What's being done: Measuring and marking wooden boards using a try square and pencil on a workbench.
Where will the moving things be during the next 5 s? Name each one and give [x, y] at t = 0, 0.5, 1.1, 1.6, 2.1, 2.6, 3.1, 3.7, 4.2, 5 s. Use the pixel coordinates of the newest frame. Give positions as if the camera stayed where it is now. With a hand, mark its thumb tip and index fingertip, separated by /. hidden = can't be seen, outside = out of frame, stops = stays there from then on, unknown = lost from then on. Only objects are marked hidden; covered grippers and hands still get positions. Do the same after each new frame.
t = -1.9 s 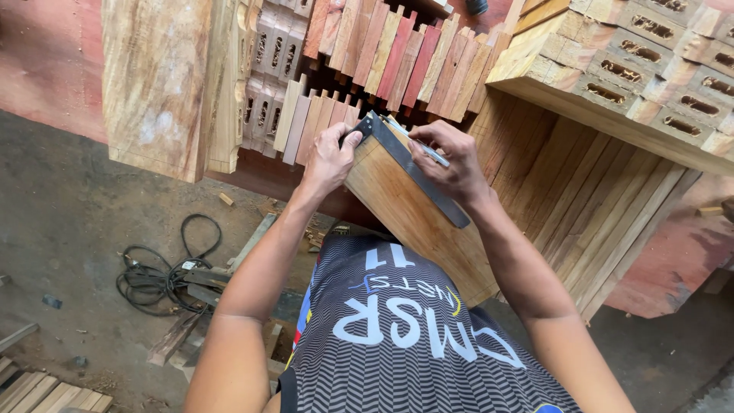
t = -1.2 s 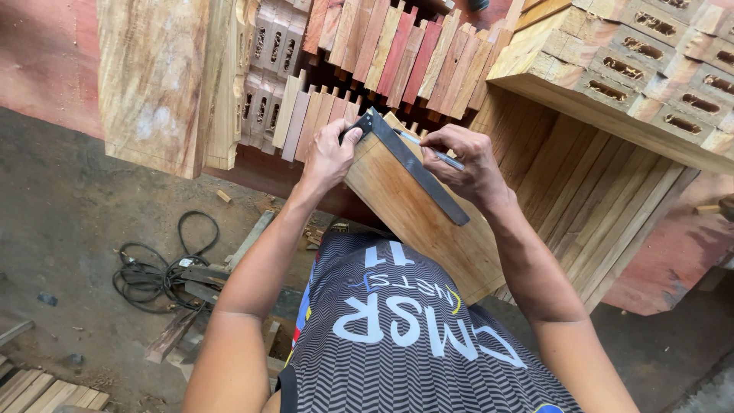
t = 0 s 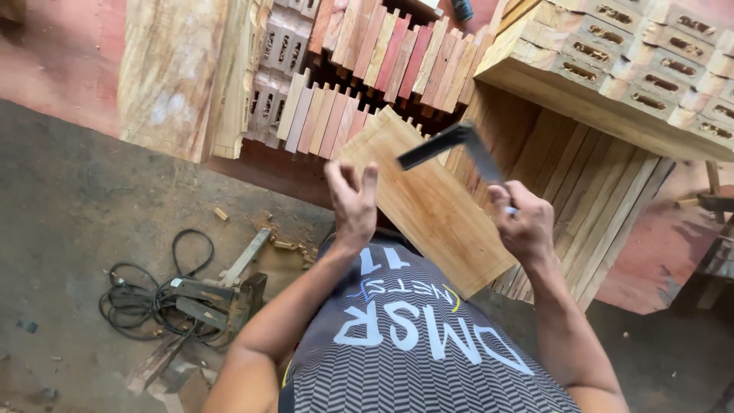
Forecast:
light wooden board with mortised edge: [427, 203] [412, 192] [149, 10] [167, 63] stops
light wooden board with mortised edge: [602, 108] [602, 108] [602, 108] [602, 108] [602, 108] [605, 111] [606, 129] [392, 169] [372, 155] [407, 131]
try square with black handle: [482, 155] [571, 205] [562, 213] [559, 222] [566, 229] [581, 240] [578, 228] [638, 259] [617, 247] [596, 253]
white and blue pen: [509, 210] [566, 244] [548, 249] [542, 254] [552, 265] [572, 277] [578, 261] [639, 298] [621, 288] [601, 302]
left hand: [376, 165]/[362, 168] [401, 216]/[396, 203] outside outside [590, 113]/[623, 74] [577, 126]/[612, 97] [586, 140]/[640, 138] [400, 186]/[397, 161] [352, 163]/[339, 154] [442, 119]/[440, 109]
right hand: [492, 187]/[494, 196] [568, 228]/[564, 247] [550, 234]/[552, 251] [544, 239]/[550, 252] [553, 253]/[557, 254] [570, 267]/[566, 262] [567, 251]/[566, 252] [613, 279]/[620, 291] [596, 268]/[604, 276] [585, 284]/[583, 286]

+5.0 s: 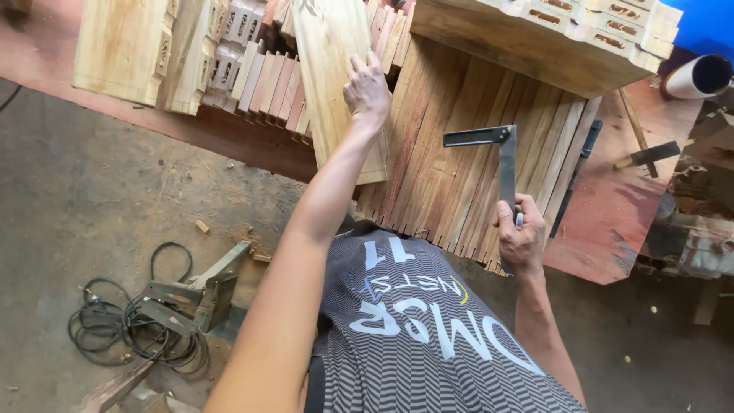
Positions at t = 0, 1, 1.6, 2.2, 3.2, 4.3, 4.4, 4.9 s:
light wooden board with mortised edge: [338, 78] [333, 102] stops
try square with black handle: [507, 170] [302, 176] [307, 174] [305, 174] [307, 174] stops
white and blue pen: [518, 219] [425, 187] [377, 199] [375, 200] [376, 200] [384, 196] stops
left hand: [371, 69]/[367, 58] [302, 189]/[296, 187] [305, 183]/[307, 175] [313, 175]/[303, 175] [309, 183]/[303, 175] stops
right hand: [501, 202]/[501, 207] [398, 170]/[406, 163] [369, 190]/[364, 170] [367, 191]/[364, 170] [365, 189]/[362, 167] [380, 191]/[381, 183] stops

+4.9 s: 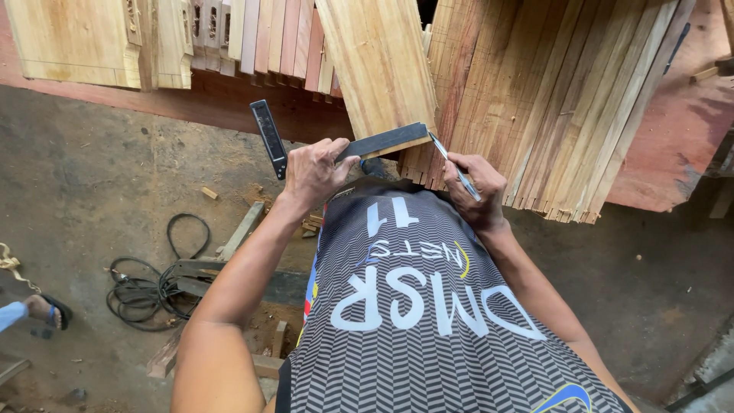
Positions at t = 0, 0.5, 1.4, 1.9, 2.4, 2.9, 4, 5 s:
try square with black handle: [356, 149] [356, 148] [394, 85] [411, 85] [412, 88] [412, 83] stops
white and blue pen: [454, 168] [454, 167] [448, 166] [450, 157] [449, 156] [452, 152] [454, 150] [464, 160]
left hand: [354, 160]/[346, 151] [354, 162]/[345, 151] [412, 75]/[406, 96] [401, 179]/[427, 129] [396, 170]/[423, 134] stops
right hand: [448, 162]/[445, 156] [447, 161]/[445, 158] [417, 164]/[416, 164] [417, 151]/[414, 155] [420, 153]/[418, 157] [425, 145]/[421, 150] [431, 143]/[427, 149] [458, 160]/[453, 151]

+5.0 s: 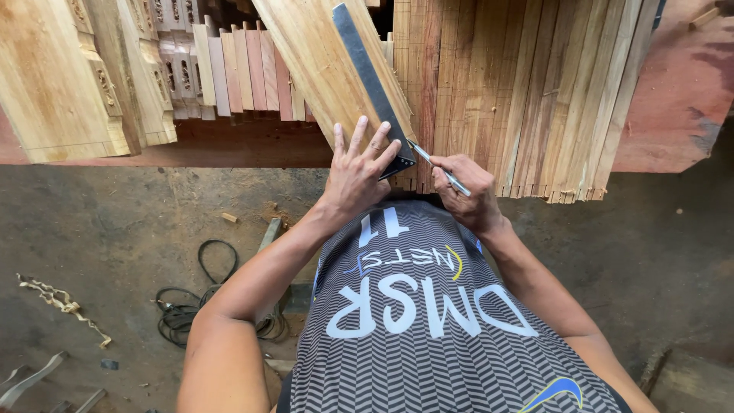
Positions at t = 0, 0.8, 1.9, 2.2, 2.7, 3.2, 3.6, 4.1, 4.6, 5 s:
light wooden board with mortised edge: [333, 67] [333, 67] [319, 49] [326, 49] [339, 68] [334, 62] [391, 92] [385, 105] [379, 98] [375, 92]
try square with black handle: [380, 96] [377, 95] [301, 129] [322, 118] [304, 85] [236, 8] [286, 55] [277, 62] [270, 59] [276, 59]
white and blue pen: [440, 169] [457, 175] [378, 56] [383, 31] [400, 41] [394, 50] [456, 91] [458, 80] [446, 70] [446, 62]
left hand: [379, 182]/[398, 144] [378, 180]/[398, 144] [316, 142]/[321, 160] [337, 143]/[337, 170] [310, 107]/[319, 123] [255, 33]/[237, 25] [302, 71]/[281, 67] [266, 78]/[271, 89] [280, 71]/[257, 70] [286, 70]/[267, 80]
right hand: [434, 169]/[428, 161] [439, 164]/[438, 170] [351, 73]/[372, 55] [360, 46]/[383, 42] [363, 64]/[396, 35] [357, 90]/[389, 42] [424, 121]/[449, 80] [428, 88]/[440, 64] [415, 70]/[418, 53] [410, 56]/[412, 43]

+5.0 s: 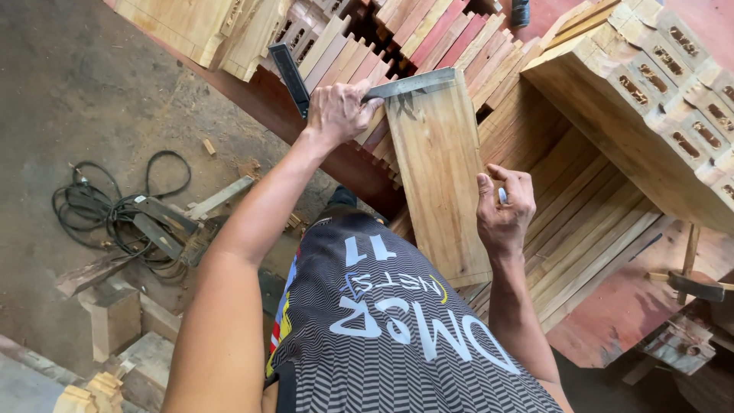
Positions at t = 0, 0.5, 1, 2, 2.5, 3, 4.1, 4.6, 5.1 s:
try square with black handle: [381, 91] [380, 91] [380, 91] [380, 88] [381, 87] [382, 87] [449, 112] [457, 116] [459, 117]
white and blue pen: [502, 196] [504, 195] [495, 181] [474, 113] [475, 112] [478, 111] [461, 182] [467, 189] [476, 190]
left hand: [381, 103]/[362, 99] [376, 98]/[356, 106] [374, 99]/[357, 99] [376, 97]/[354, 105] [374, 97]/[358, 104] [378, 98]/[359, 103] [405, 65]/[397, 78] [419, 73]/[421, 72] [418, 70]/[420, 70]
right hand: [481, 173]/[488, 165] [487, 169]/[489, 163] [533, 164]/[485, 162] [466, 106]/[470, 100] [466, 105]/[469, 99] [471, 101]/[473, 96] [457, 172]/[467, 159] [457, 184]/[470, 165] [466, 178]/[476, 163]

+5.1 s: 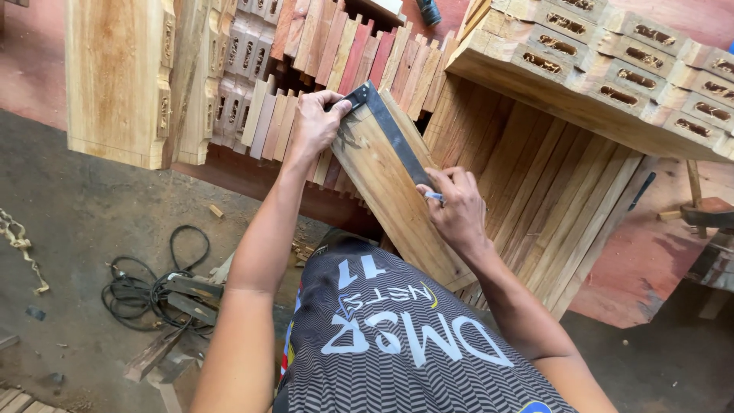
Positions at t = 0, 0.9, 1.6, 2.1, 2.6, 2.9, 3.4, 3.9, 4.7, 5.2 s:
light wooden board with mortised edge: [401, 189] [401, 189] [401, 189] [401, 189] [401, 189] [415, 198] [421, 179] [420, 177] [403, 154] [325, 110]
try square with black handle: [393, 135] [398, 137] [399, 135] [402, 136] [409, 124] [467, 134] [557, 141] [552, 191] stops
white and blue pen: [435, 196] [406, 119] [418, 129] [424, 127] [422, 172] [476, 205] [551, 208] [504, 238] [490, 281] [364, 217]
left hand: [349, 101]/[351, 99] [349, 103]/[351, 101] [349, 104]/[350, 100] [349, 107]/[350, 102] [334, 113]/[344, 114] [341, 172]/[329, 166] [376, 236]/[369, 222] [395, 235]/[368, 212] [358, 297]/[343, 243] [251, 248]/[249, 204]
right hand: [422, 188]/[427, 171] [400, 119]/[391, 105] [411, 128]/[403, 122] [418, 122]/[413, 115] [396, 176]/[416, 148] [454, 197]/[468, 186] [532, 198]/[555, 205] [479, 233]/[494, 224] [472, 271]/[491, 298] [324, 207]/[327, 207]

